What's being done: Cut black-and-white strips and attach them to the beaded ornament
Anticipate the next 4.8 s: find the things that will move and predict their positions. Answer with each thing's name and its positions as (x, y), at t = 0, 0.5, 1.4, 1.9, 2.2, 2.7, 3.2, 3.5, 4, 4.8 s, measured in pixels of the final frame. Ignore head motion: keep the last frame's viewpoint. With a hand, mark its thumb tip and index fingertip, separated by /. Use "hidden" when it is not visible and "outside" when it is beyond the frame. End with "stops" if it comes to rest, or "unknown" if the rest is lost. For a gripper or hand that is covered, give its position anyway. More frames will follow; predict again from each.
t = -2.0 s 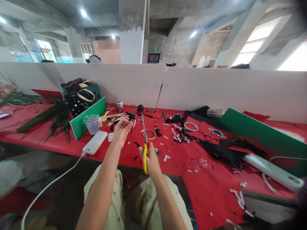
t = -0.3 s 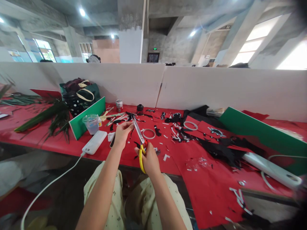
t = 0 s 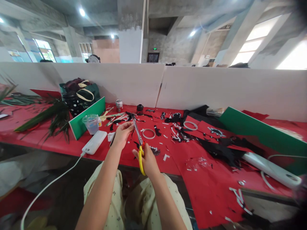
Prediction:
yellow and red handled scissors: (141, 144) (141, 144) (153, 142) (145, 142) (141, 144) (143, 143) (144, 144) (144, 145) (144, 145) (144, 141)
left hand: (136, 125)/(134, 124) (135, 126)/(134, 125) (137, 126)/(136, 124) (132, 123)/(131, 123) (130, 122)/(129, 123) (135, 124)/(134, 125) (137, 126)/(136, 126) (137, 125)/(136, 127) (137, 126)/(136, 127) (133, 124)/(132, 124)
right hand: (136, 149)/(141, 150) (136, 149)/(141, 149) (156, 142)/(144, 151) (139, 152)/(145, 146) (136, 154)/(143, 147) (139, 150)/(144, 149) (139, 148)/(145, 152) (141, 148)/(144, 152) (141, 148)/(144, 153) (139, 149)/(145, 144)

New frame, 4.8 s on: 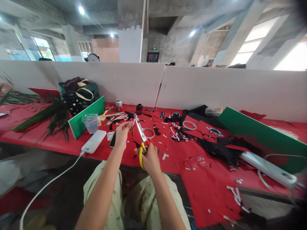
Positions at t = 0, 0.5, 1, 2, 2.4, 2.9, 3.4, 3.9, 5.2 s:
yellow and red handled scissors: (143, 140) (144, 136) (143, 135) (139, 137) (140, 134) (144, 135) stops
thin black-and-white strip: (133, 123) (134, 123) (131, 123) (128, 120) (125, 120) (128, 122) hidden hidden hidden
left hand: (133, 123)/(132, 124) (134, 124)/(132, 124) (132, 122)/(131, 122) (127, 121)/(126, 121) (125, 120)/(124, 121) (128, 121)/(126, 121) (131, 118)/(130, 119) (134, 120)/(130, 119) (134, 118)/(133, 116)
right hand: (139, 148)/(145, 143) (148, 146)/(148, 139) (146, 146)/(149, 136) (146, 147)/(146, 133) (145, 146)/(147, 134) (146, 145)/(149, 136) stops

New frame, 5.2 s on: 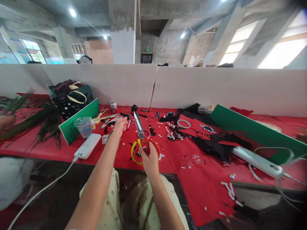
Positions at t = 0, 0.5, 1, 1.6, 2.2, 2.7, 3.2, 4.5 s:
left hand: (128, 120)/(127, 118) (129, 122)/(126, 118) (128, 124)/(126, 118) (131, 120)/(128, 118) (133, 119)/(132, 120) (132, 120)/(130, 123) (128, 120)/(126, 122) (116, 122)/(116, 118)

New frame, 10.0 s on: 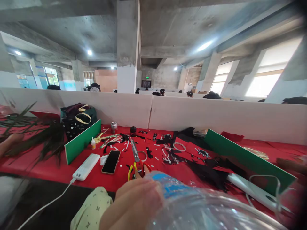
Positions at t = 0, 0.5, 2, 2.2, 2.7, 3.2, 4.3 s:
yellow and red handled scissors: hidden (142, 160) (154, 153) (155, 156) (154, 153) (157, 157) hidden
clear plastic cup with blue print: hidden (107, 155) (87, 146) stops
black-and-white beaded ornament: hidden (137, 176) (144, 174) (143, 176) (135, 158) (137, 153) (126, 147)

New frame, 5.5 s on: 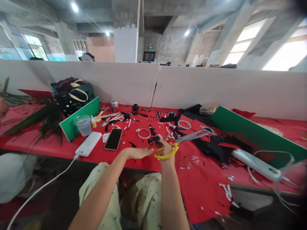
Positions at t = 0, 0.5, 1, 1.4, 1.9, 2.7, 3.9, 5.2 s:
yellow and red handled scissors: (178, 142) (171, 141) (152, 144) (138, 146) (145, 146) (143, 151) stops
black-and-white beaded ornament: (156, 141) (151, 140) (132, 125) (123, 120) (124, 120) (128, 125) stops
left hand: (152, 151)/(152, 146) (152, 136)/(152, 138) (135, 123)/(134, 123) (122, 116)/(121, 118) (123, 116)/(121, 118) (130, 121)/(129, 121) stops
right hand: (161, 137)/(164, 141) (154, 137)/(159, 140) unknown

